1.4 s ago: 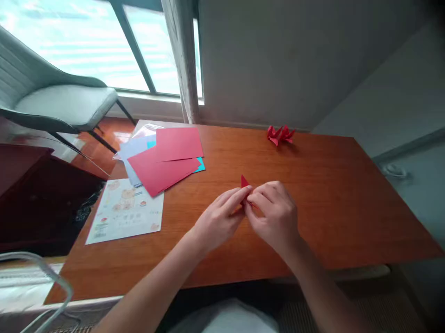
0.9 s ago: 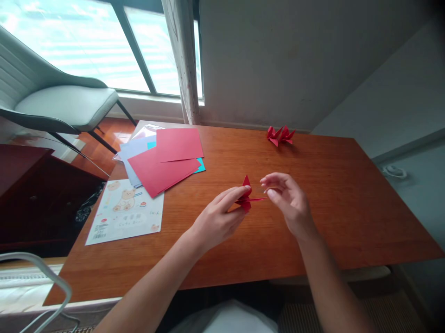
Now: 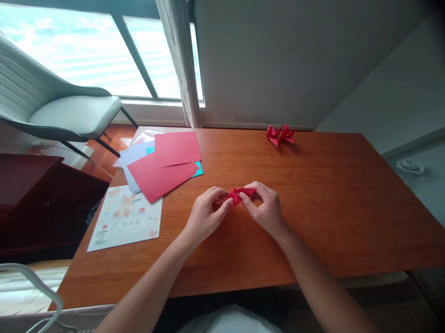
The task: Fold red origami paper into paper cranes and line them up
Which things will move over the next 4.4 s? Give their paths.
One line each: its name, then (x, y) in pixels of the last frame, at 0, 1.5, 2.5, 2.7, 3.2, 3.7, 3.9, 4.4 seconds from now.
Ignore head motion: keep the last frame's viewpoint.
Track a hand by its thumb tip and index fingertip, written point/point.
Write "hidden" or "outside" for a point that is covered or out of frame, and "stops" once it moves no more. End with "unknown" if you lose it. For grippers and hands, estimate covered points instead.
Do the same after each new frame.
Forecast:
left hand: (233, 200)/(232, 202) (229, 195)/(227, 204) (232, 207)/(231, 210) (232, 207)/(232, 209) (231, 206)/(233, 208) (230, 194)/(229, 201) (230, 194)/(228, 202) (226, 193)/(222, 206)
right hand: (242, 194)/(242, 197) (248, 190)/(245, 200) (249, 196)/(247, 202) (249, 198)/(247, 204) (250, 198)/(248, 205) (240, 197)/(238, 196) (244, 191)/(242, 198) (251, 188)/(251, 203)

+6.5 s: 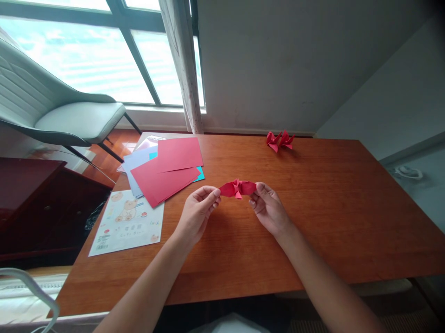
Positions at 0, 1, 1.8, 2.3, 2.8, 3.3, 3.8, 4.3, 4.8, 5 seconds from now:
partly folded red paper crane: (238, 189) (238, 190) (234, 196) stops
finished red paper crane: (274, 142) (274, 142) (274, 142) (274, 142) (274, 142) (267, 146) (228, 163) (223, 160) stops
left hand: (221, 192)/(218, 195) (222, 192)/(223, 198) (223, 196)/(224, 190) (223, 195)/(224, 188) (221, 194)/(222, 188) (216, 181)/(217, 180) (229, 166)/(226, 159) (229, 173)/(227, 162) (228, 172)/(225, 162) (230, 174)/(228, 164)
right hand: (257, 185)/(257, 186) (255, 185)/(251, 187) (247, 190)/(245, 187) (256, 181)/(254, 180) (276, 148)/(276, 155) (262, 153)/(263, 158) (242, 179)/(238, 180) (238, 182)/(235, 186) (236, 188)/(237, 191) (249, 176)/(248, 170)

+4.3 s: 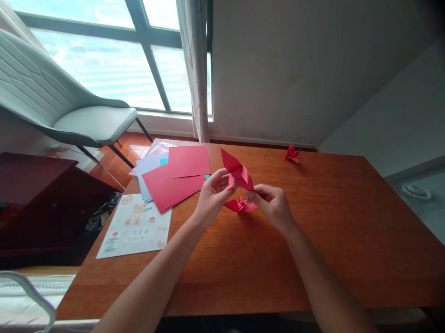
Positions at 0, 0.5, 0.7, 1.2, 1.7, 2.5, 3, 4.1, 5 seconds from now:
partly folded red paper crane: (241, 206) (241, 206) (241, 206) (241, 206) (241, 206) (241, 206) (241, 206) (241, 206) (226, 181)
finished red paper crane: (238, 173) (235, 174) (236, 174) (242, 183) (245, 184) (242, 192) (246, 199) (271, 176) (270, 172)
left hand: (240, 184)/(237, 173) (239, 183)/(236, 173) (241, 185)/(238, 174) (239, 193)/(244, 181) (247, 193)/(247, 183) (239, 194)/(243, 181) (244, 198)/(247, 184) (222, 177)/(226, 171) (229, 184)/(230, 179)
right hand: (247, 193)/(244, 196) (246, 198)/(246, 202) (259, 188)/(257, 182) (254, 191)/(250, 188) (255, 187)/(253, 186) (257, 201)/(252, 200) (259, 205)/(253, 207) (275, 177)/(273, 177) (276, 176)/(275, 177)

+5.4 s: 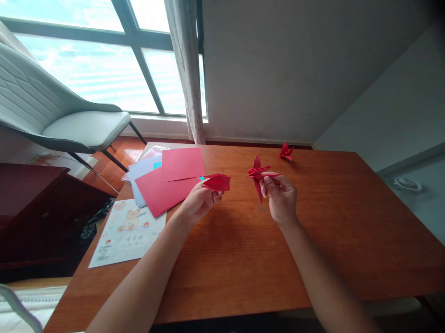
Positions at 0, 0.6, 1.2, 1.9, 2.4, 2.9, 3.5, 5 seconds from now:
finished red paper crane: (258, 174) (252, 184) (249, 187) (249, 189) (247, 190) (251, 174) (264, 150) (270, 153)
left hand: (221, 190)/(222, 182) (220, 191)/(222, 180) (223, 184)/(215, 181) (216, 183)/(207, 182) (219, 185)/(209, 183) (218, 184)/(210, 180) (219, 181)/(215, 178) (224, 182)/(219, 183)
right hand: (265, 179)/(263, 177) (254, 191)/(258, 186) (252, 195)/(255, 187) (251, 196)/(255, 189) (251, 196)/(252, 190) (258, 179)/(258, 177) (270, 152)/(268, 151) (251, 168)/(249, 162)

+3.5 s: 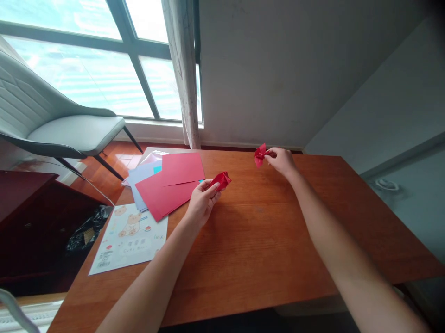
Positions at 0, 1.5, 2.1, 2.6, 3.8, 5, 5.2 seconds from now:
partly folded red paper crane: (221, 181) (226, 185) (231, 194) (233, 190) (238, 189) stops
left hand: (221, 184)/(216, 182) (225, 185)/(220, 186) (234, 192)/(230, 191) (228, 183)/(231, 189) (236, 190)/(238, 194) (235, 188)/(237, 193) (241, 193)/(238, 193)
right hand: (266, 157)/(264, 156) (250, 172)/(248, 166) (239, 192)/(238, 191) (239, 193)/(241, 197) (241, 191)/(239, 191) stops

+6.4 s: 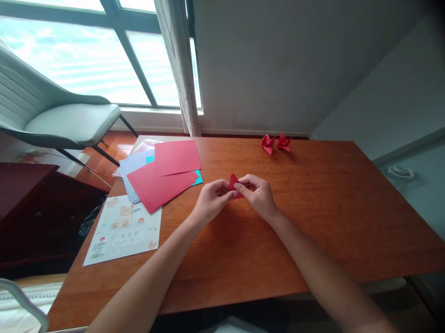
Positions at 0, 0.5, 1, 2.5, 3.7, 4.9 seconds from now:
partly folded red paper crane: (235, 186) (230, 179) (234, 177) (233, 180) (231, 180) (228, 185)
left hand: (241, 192)/(236, 193) (236, 184)/(234, 188) (236, 186)/(236, 184) (238, 189)/(234, 190) (229, 178)/(235, 186) (232, 182)/(229, 185)
right hand: (235, 185)/(236, 189) (240, 180)/(238, 179) (239, 181)/(235, 180) (235, 184)/(233, 184) (237, 186)/(236, 184) (239, 186)/(232, 187)

